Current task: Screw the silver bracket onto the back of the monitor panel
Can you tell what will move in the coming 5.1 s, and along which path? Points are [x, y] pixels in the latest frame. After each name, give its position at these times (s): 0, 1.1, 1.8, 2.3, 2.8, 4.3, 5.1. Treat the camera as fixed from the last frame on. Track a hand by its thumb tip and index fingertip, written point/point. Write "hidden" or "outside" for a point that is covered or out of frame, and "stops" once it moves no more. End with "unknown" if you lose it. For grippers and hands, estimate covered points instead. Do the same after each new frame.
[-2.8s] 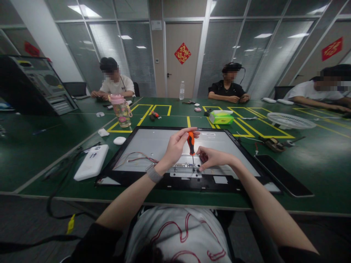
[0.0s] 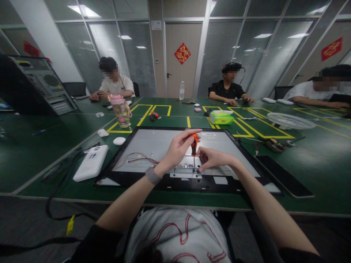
orange and black screwdriver: [194, 150] [175, 147] [178, 150] [176, 149] stops
left hand: [195, 137]/[203, 133] [184, 140]/[179, 131] [186, 142]/[182, 133] [179, 133]/[181, 134] [175, 130]/[181, 131] [178, 130]/[182, 136] [173, 127]/[176, 135]

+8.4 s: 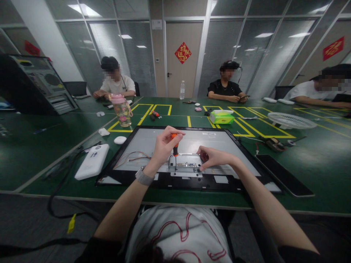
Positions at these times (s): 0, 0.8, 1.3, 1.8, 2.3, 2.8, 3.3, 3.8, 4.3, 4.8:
left hand: [182, 136]/[184, 135] [180, 134]/[182, 135] [180, 135]/[185, 134] [181, 135]/[185, 135] [178, 132]/[184, 131] [180, 135]/[185, 134] [177, 132]/[183, 132] stops

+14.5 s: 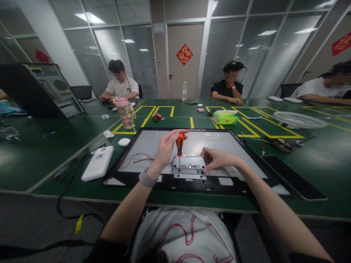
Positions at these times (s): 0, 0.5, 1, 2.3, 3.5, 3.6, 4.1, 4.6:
left hand: [179, 132]/[187, 134] [183, 135]/[186, 134] [185, 136]/[188, 134] [184, 136]/[188, 136] [180, 134]/[187, 135] [183, 135]/[189, 136] [186, 138]/[191, 131] [190, 140]/[193, 137]

